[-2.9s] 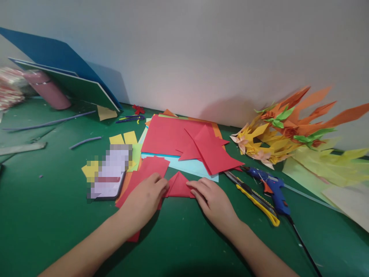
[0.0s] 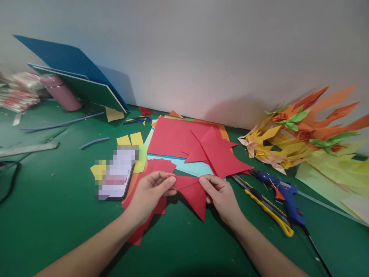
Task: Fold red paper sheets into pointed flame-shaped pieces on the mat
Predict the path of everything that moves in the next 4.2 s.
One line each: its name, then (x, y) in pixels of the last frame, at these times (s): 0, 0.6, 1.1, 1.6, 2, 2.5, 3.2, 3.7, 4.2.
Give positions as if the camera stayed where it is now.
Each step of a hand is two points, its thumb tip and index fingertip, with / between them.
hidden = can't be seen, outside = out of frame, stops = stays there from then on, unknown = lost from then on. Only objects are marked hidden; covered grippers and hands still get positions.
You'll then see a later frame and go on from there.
small folded red paper triangle: (193, 192) (193, 193) (192, 194) (193, 197) (192, 195) (188, 191) (183, 173) (184, 176) (187, 190)
left hand: (180, 177)/(172, 180) (177, 175)/(171, 182) (181, 177)/(172, 187) (189, 190)/(179, 199) (196, 196)/(189, 215) (200, 201)/(195, 217) (168, 169)/(172, 177) (174, 175)/(169, 175) (179, 190)/(180, 182)
right hand: (199, 178)/(198, 189) (199, 179)/(199, 191) (198, 179)/(196, 190) (197, 180)/(201, 194) (198, 180)/(195, 192) (197, 180)/(192, 184) (201, 183)/(205, 195) (198, 187)/(199, 196) (197, 187)/(189, 177)

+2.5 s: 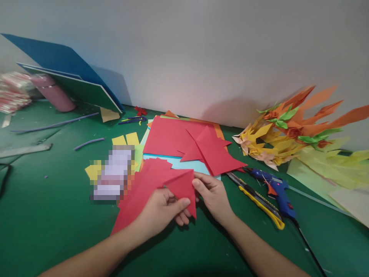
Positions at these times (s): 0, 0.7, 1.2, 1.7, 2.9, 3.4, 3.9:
small folded red paper triangle: (183, 189) (178, 172) (179, 175) (183, 189) (183, 194) stops
left hand: (195, 199)/(190, 215) (163, 168)/(167, 176) (169, 174)/(165, 175) (174, 188)/(176, 181) (170, 191)/(177, 187) (173, 188)/(176, 195) (171, 187)/(177, 191)
right hand: (191, 178)/(187, 183) (196, 181)/(200, 193) (194, 185)/(195, 194) (192, 185)/(185, 175) (188, 188)/(182, 182) (192, 188)/(187, 191) (193, 191)/(185, 193)

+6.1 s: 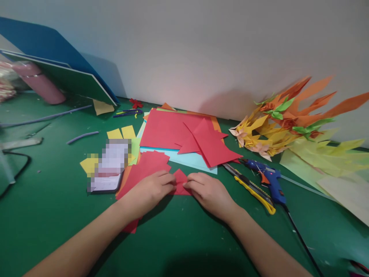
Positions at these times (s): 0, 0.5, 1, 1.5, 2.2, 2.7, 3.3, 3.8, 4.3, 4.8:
small folded red paper triangle: (180, 185) (178, 181) (177, 179) (178, 182) (181, 184) (182, 184) (192, 172) (190, 170) (190, 170) (196, 161)
left hand: (168, 188)/(173, 193) (168, 210)/(180, 194) (169, 213)/(179, 198) (168, 208)/(180, 196) (174, 169)/(180, 171) (174, 157)/(174, 159) (173, 157)/(178, 159) (174, 156)/(178, 160) (176, 155)/(180, 157) (170, 151)/(178, 155)
right hand: (187, 185)/(184, 189) (190, 185)/(182, 186) (187, 190)/(167, 182) (202, 185)/(186, 184) (182, 200)/(177, 185) (182, 199)/(179, 182) (191, 185)/(186, 173) (192, 186)/(186, 173) (191, 186)/(186, 174) (190, 180)/(189, 164)

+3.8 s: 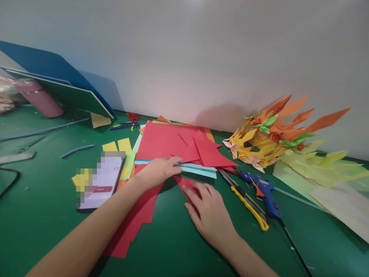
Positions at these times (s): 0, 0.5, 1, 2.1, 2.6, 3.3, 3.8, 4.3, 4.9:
small folded red paper triangle: (186, 185) (185, 185) (191, 175) (195, 186) stops
creased red paper square: (211, 152) (211, 152) (211, 152) (211, 152) (211, 152) (210, 150) (196, 151) (172, 214) (170, 209)
red paper strip: (147, 203) (147, 203) (147, 203) (150, 200) (152, 213) (140, 222) (136, 209) stops
left hand: (170, 169)/(174, 173) (172, 168)/(176, 170) (166, 164)/(174, 168) (155, 216)/(163, 176) (155, 180)/(158, 176) (158, 201)/(172, 187) (165, 198)/(172, 179) (162, 184)/(163, 177) (158, 190)/(157, 173)
right hand: (188, 201)/(182, 187) (188, 201)/(183, 188) (186, 195)/(185, 177) (178, 215)/(170, 204) (179, 212)/(169, 201) (216, 162)/(214, 145) (210, 163)/(197, 152) (184, 201)/(178, 208) (193, 192)/(199, 209)

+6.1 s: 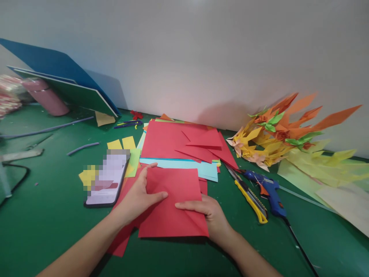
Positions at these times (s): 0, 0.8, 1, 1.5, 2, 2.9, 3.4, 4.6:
creased red paper square: (174, 203) (175, 198) (179, 198) (188, 193) (185, 197) (182, 203) (182, 219) (176, 215)
left hand: (169, 189)/(157, 165) (163, 181)/(167, 177) (169, 196)/(167, 194) (183, 204)/(178, 199) (180, 195)/(174, 199) (179, 193)/(175, 190) (181, 196)/(169, 190) (172, 194)/(177, 188)
right hand: (183, 215)/(177, 206) (187, 200)/(185, 199) (186, 200)/(187, 201) (187, 202)/(182, 196) (184, 202)/(182, 195) (181, 205)/(177, 198) (187, 193)/(179, 189) (182, 206)/(171, 195)

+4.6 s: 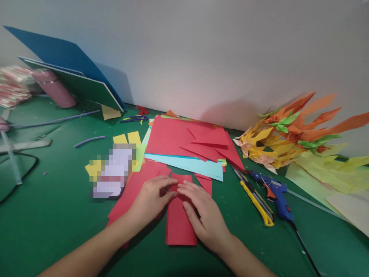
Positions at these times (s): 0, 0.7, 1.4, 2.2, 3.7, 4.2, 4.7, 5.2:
left hand: (176, 190)/(181, 185) (172, 189)/(178, 192) (175, 190)/(178, 195) (169, 188)/(171, 191) (164, 224)/(172, 193) (164, 223)/(173, 189) (174, 223)/(174, 195) (169, 228)/(173, 195)
right hand: (186, 203)/(175, 191) (184, 203)/(174, 194) (183, 204)/(172, 192) (183, 205)/(173, 194) (182, 206)/(172, 194) (178, 208)/(171, 201) (173, 220)/(172, 205) (174, 219)/(173, 202)

